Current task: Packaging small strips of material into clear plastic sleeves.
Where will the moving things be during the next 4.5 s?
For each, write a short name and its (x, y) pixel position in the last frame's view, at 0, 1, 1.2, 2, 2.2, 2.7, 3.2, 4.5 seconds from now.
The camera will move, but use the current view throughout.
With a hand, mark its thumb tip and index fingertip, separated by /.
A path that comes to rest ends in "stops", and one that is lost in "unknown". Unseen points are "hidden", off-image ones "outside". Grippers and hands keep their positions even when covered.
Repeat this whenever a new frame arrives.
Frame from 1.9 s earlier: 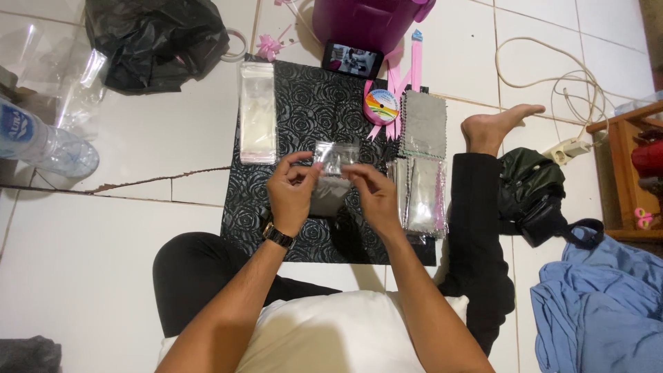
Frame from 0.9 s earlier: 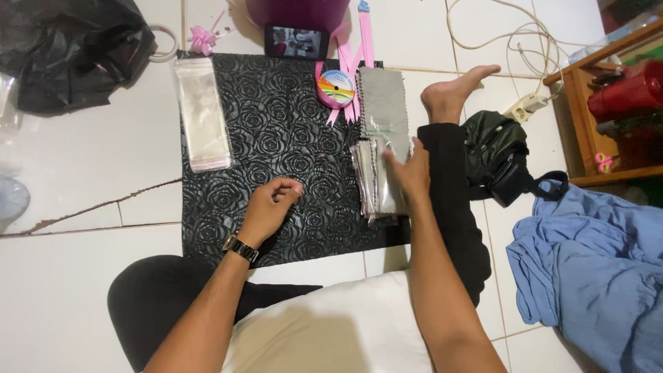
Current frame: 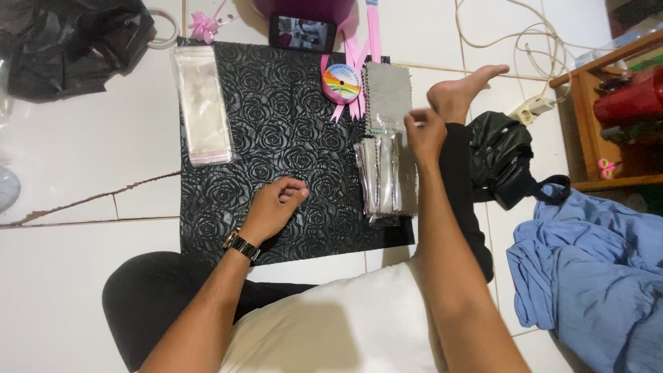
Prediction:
pink cloth with gray back: (388, 96) (388, 96) (389, 58) (293, 199) (285, 192) (288, 185) (285, 178) (266, 179)
left hand: (305, 194)/(304, 188) (305, 197)/(302, 189) (299, 187)/(298, 174) (294, 200)/(287, 186) (265, 189)/(261, 181) (265, 195)/(260, 189) (254, 176)/(245, 177) (78, 130)/(55, 118)
right hand: (405, 118)/(410, 116) (389, 93)/(388, 95) (401, 71)/(397, 72) (305, 208)/(297, 191) (313, 182)/(305, 175) (318, 192)/(313, 187) (318, 173)/(319, 175) (279, 183)/(282, 168)

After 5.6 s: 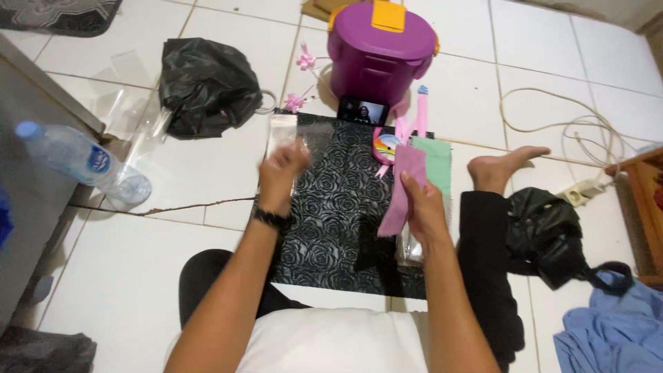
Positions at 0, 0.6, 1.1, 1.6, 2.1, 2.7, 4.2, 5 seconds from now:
pink cloth with gray back: (404, 189) (373, 236) (380, 223) (385, 215) (364, 222) (366, 220) (360, 223) (349, 228)
clear plastic sleeve: (309, 140) (338, 205) (349, 219) (340, 203) (350, 212) (348, 222) (339, 193) (335, 192)
left hand: (307, 150)/(300, 149) (348, 213)/(343, 205) (345, 221)/(343, 206) (335, 198)/(329, 200) (345, 211)/(348, 214) (349, 228)/(351, 222) (335, 196)/(344, 190) (345, 210)/(345, 190)
right hand: (402, 176)/(402, 180) (360, 236)/(373, 243) (366, 219)/(379, 226) (377, 200)/(381, 206) (353, 212)/(361, 219) (357, 221)/(361, 224) (351, 209)/(358, 211) (351, 211)/(355, 213)

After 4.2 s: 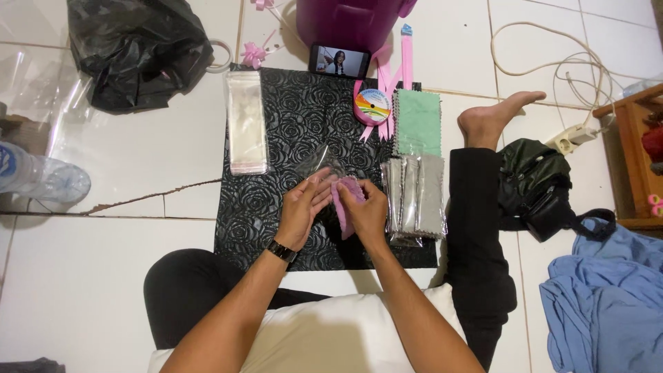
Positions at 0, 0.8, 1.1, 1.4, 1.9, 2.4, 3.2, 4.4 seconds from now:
pink cloth with gray back: (348, 202) (336, 209) (335, 210) (336, 211) (336, 206) (337, 198) (333, 194) (329, 186)
left hand: (318, 177)/(328, 167) (330, 191)/(328, 166) (335, 200)/(329, 171) (338, 202)/(331, 175) (333, 198)/(326, 177) (338, 202)/(333, 179) (322, 191)/(325, 183) (326, 186)/(327, 181)

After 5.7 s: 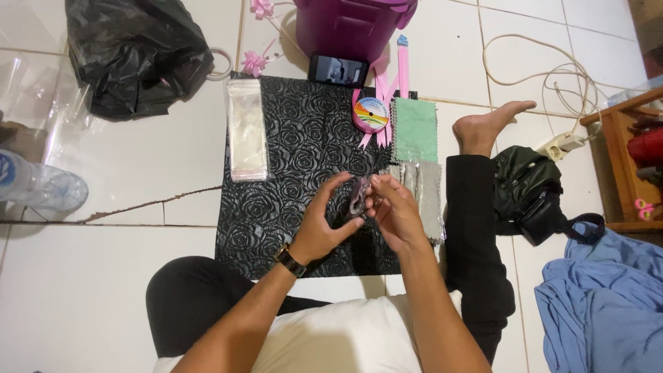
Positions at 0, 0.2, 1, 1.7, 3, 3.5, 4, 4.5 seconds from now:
pink cloth with gray back: (358, 197) (349, 199) (344, 206) (351, 187) (326, 205) (329, 203) (322, 207) (322, 206)
clear plastic sleeve: (358, 195) (349, 197) (344, 203) (351, 185) (328, 191) (330, 187) (324, 196) (323, 199)
left hand: (357, 216)/(346, 176) (357, 210)/(353, 183) (340, 191)/(351, 190) (321, 183)/(332, 171) (311, 184)/(310, 182) (309, 178)/(311, 180) (311, 177)/(309, 183) (311, 176)/(299, 178)
right hand: (372, 178)/(370, 182) (371, 176)/(368, 183) (352, 196)/(351, 184) (374, 188)/(370, 182) (348, 189)/(344, 186) (347, 190)/(343, 187) (339, 187)/(353, 178) (329, 200)/(333, 183)

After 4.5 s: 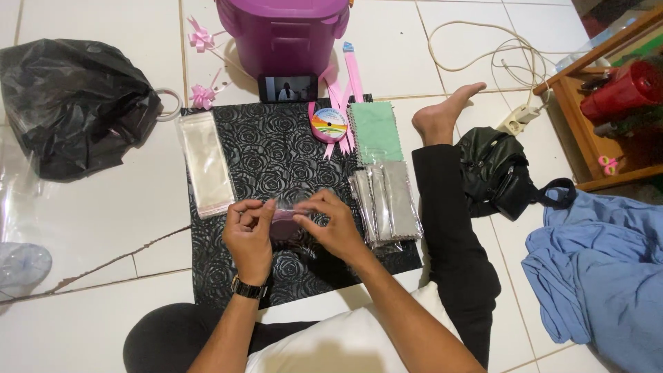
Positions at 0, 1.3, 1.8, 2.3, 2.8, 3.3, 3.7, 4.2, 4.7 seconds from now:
pink cloth with gray back: (287, 227) (417, 178) (412, 186) (404, 199) stops
clear plastic sleeve: (287, 220) (416, 175) (411, 183) (403, 196) stops
green cloth with gray back: (375, 132) (375, 132) (375, 132) (375, 132) (375, 132) (374, 128) (377, 121) (418, 182) (462, 292)
left hand: (271, 200)/(260, 204) (382, 210)/(367, 198) (380, 212)/(364, 198) (376, 202)/(362, 192) (409, 271)/(408, 274) (434, 290)/(425, 294) (424, 280)/(428, 282) (407, 202)/(398, 189) (457, 290)/(446, 278)
right hand: (293, 220)/(294, 203) (400, 191)/(425, 166) (399, 192)/(420, 169) (416, 173)/(424, 166) (356, 134)/(368, 134) (363, 132)/(365, 134) (386, 115)/(382, 117) (415, 206)/(415, 208) outside

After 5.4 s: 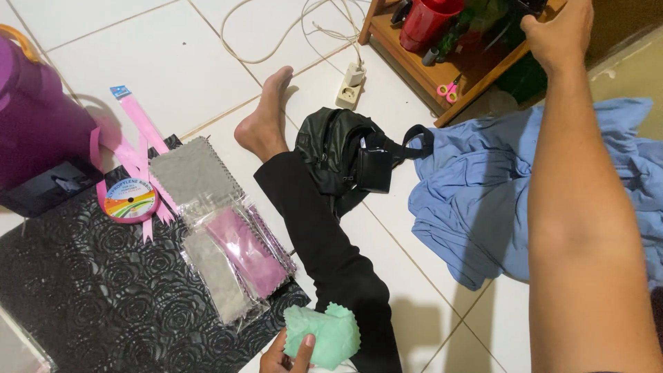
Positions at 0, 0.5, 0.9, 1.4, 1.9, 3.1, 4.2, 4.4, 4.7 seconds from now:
green cloth with gray back: (322, 335) (316, 330) (230, 337) outside (120, 339) (124, 331) (103, 347) (104, 347) (108, 343)
left hand: (310, 335)/(306, 321) (302, 332)/(296, 317) (205, 372)/(208, 357) outside outside (57, 368)/outside outside outside outside
right hand: (528, 16)/outside (523, 19)/outside (239, 238)/(233, 233) outside (165, 327)/(155, 324) (148, 310)/(158, 308) (98, 364)/(90, 339) (98, 366)/(103, 346) (100, 368)/(110, 347)

